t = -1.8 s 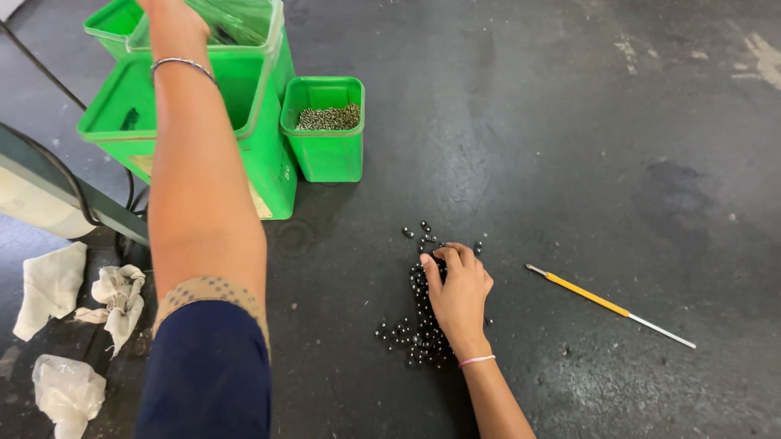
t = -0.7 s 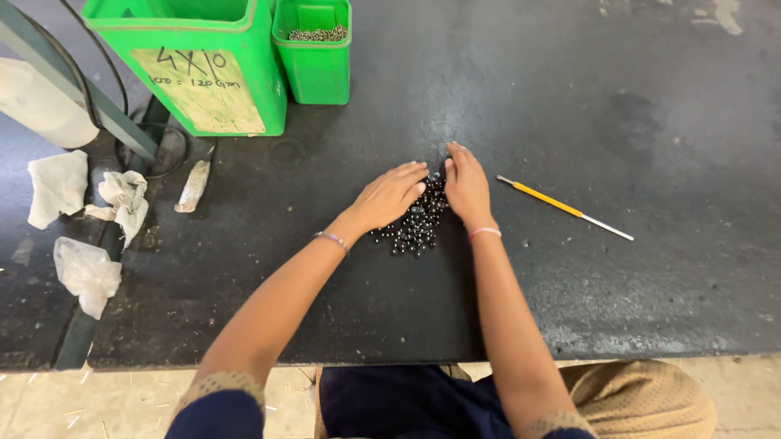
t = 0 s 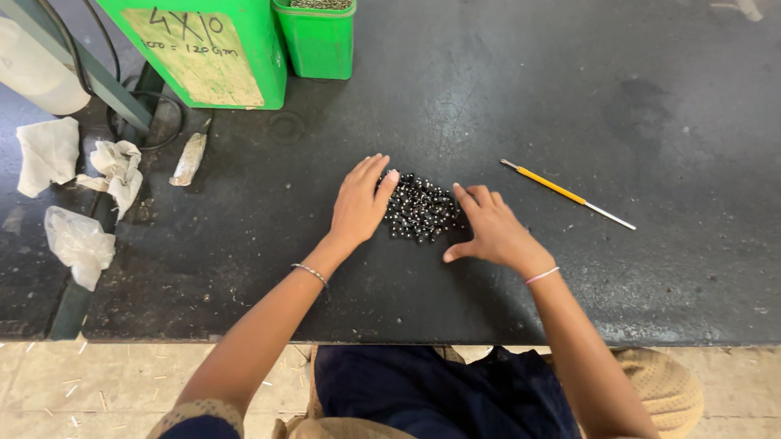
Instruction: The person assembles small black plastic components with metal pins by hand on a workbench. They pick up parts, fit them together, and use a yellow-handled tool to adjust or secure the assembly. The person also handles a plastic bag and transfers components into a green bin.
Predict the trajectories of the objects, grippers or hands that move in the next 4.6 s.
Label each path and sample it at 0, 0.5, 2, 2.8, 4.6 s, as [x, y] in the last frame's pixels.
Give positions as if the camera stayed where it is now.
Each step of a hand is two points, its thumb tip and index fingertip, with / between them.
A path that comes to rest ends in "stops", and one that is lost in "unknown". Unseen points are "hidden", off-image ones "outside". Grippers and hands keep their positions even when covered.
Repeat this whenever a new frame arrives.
bunch of small black bead-like components: [421, 207] [439, 203] [373, 147] [423, 159] [428, 154]
left hand: [393, 177]/[385, 159] [439, 176]/[436, 173] [353, 121]/[367, 111] [402, 133]/[422, 128] unknown
right hand: [448, 261]/[457, 184] [427, 227]/[438, 183] [412, 141]/[410, 132] [455, 116]/[453, 112] [494, 94]/[493, 88]

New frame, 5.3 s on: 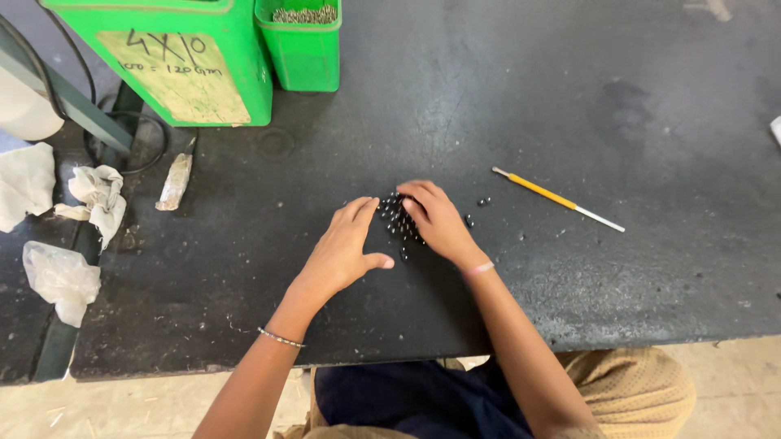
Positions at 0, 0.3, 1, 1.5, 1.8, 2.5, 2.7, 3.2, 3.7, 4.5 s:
bunch of small black bead-like components: [400, 217] [405, 223] [410, 219] [414, 200] [386, 183] [347, 179] [355, 178] [364, 179] [382, 178] [371, 180]
left hand: [386, 267]/[371, 199] [372, 266]/[364, 187] [390, 252]/[402, 194] [408, 209]/[410, 189] [371, 162]/[390, 167] [331, 160]/[352, 150] [337, 157]/[359, 147] [346, 157]/[370, 148] [366, 158]/[389, 147] [356, 160]/[376, 147]
right hand: [411, 201]/[408, 185] [472, 238]/[492, 182] [417, 259]/[420, 189] [412, 213]/[417, 184] [386, 188]/[381, 167] [386, 232]/[375, 196] [392, 227]/[381, 205] [402, 214]/[402, 202] [398, 178]/[398, 166] [410, 201]/[407, 191]

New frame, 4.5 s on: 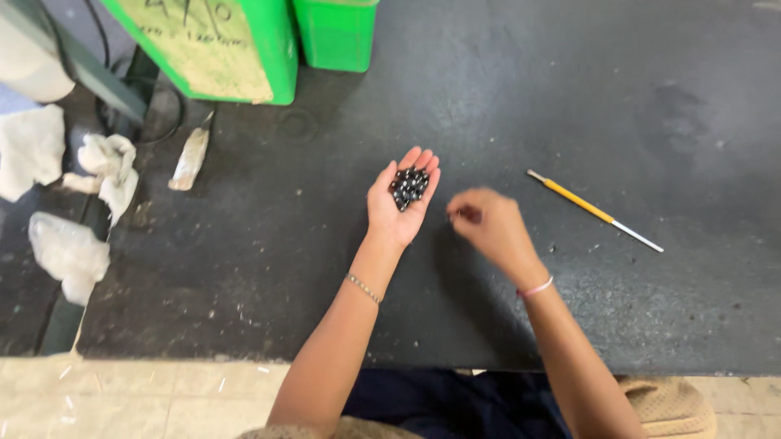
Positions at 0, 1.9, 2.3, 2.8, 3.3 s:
small knife with white wrapped handle: [193, 156] [193, 156] [193, 156] [245, 177] [251, 190]
right hand: [453, 217]/[451, 206] [416, 140]/[412, 136] [443, 187]/[434, 180] [687, 243]/[693, 227] [675, 244]/[677, 242]

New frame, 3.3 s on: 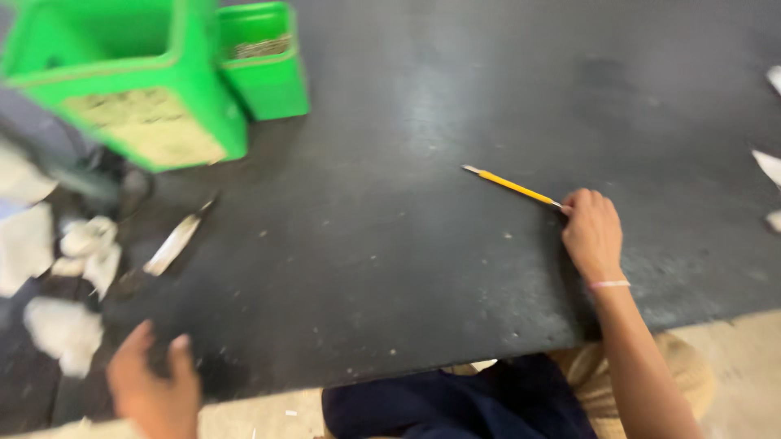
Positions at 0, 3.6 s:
right hand: [567, 207]/[568, 204] [750, 271]/[752, 259]

